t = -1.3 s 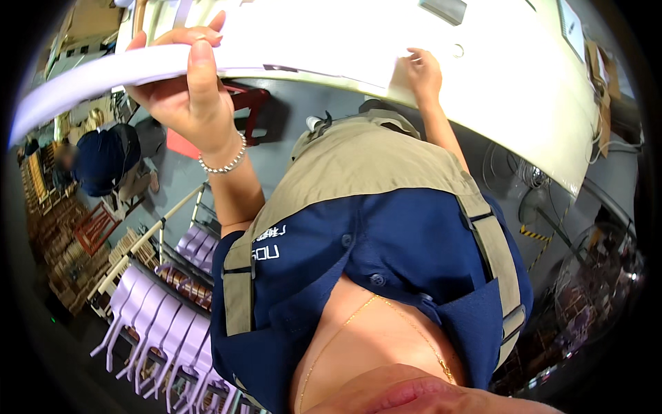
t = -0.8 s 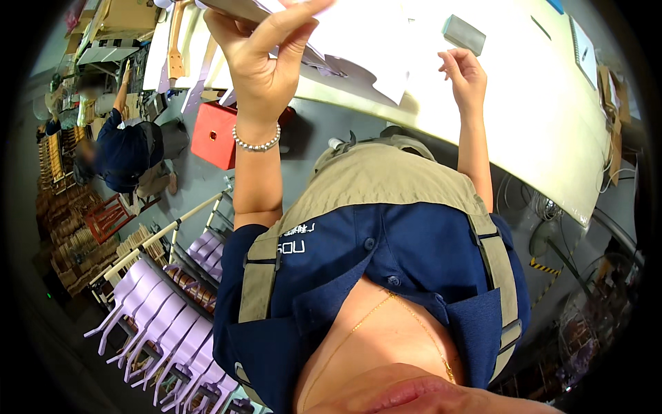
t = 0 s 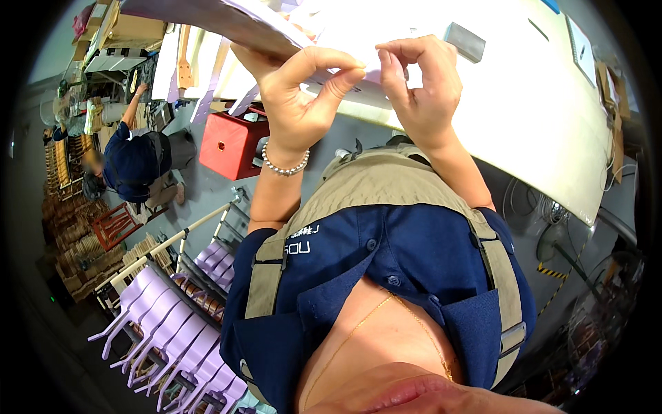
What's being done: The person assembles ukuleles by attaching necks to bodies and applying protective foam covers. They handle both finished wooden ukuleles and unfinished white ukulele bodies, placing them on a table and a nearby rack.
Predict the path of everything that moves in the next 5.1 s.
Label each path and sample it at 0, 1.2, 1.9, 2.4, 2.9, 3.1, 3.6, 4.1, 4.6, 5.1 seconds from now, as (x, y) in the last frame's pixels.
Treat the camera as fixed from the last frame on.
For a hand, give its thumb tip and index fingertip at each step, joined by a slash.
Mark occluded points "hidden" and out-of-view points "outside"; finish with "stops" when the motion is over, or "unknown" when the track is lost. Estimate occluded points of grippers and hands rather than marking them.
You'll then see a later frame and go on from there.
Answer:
lavender ukulele: (310, 36) (315, 55) (298, 72) (288, 102) (293, 120) (293, 128) (312, 126) (302, 120) (305, 100) (352, 62)
left hand: (360, 78)/(347, 67) (330, 61)/(313, 26) (231, 79)/(206, 69) (204, 139)/(217, 120) (223, 152)/(235, 138) (260, 146)/(271, 138) (265, 131)/(276, 126) (221, 130)/(231, 133) (225, 109)/(226, 102) (327, 41)/(323, 29)
right hand: (388, 52)/(391, 48) (370, 59)/(392, 34) (463, 91)/(475, 82) (415, 82)/(400, 79) (382, 113)/(376, 66) (349, 155)/(346, 70) (376, 122)/(361, 72) (381, 118)/(383, 76) (390, 104)/(415, 46) (386, 96)/(409, 39)

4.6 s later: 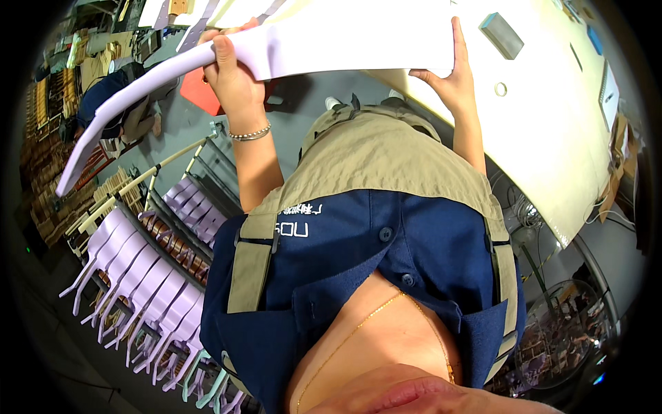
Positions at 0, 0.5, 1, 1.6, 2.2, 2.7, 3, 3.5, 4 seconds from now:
lavender ukulele: (316, 43) (387, 15) (368, 11) (311, 33) (316, 42) (339, 39) (367, 38) (398, 42) (396, 41)
left hand: (216, 41)/(218, 33) outside outside (206, 46)/(221, 35) (213, 40)/(227, 27) (238, 54)/(252, 22) (276, 40)/(281, 6) (193, 50)/outside (201, 51)/outside
right hand: (409, 70)/(455, 21) (411, 62)/(454, 12) (439, 51)/(470, 33) (456, 66)/(427, 41) (466, 67)/(431, 48) (438, 86)/(440, 75) (450, 84)/(447, 63) (494, 77)/(475, 58) (490, 72)/(468, 54)

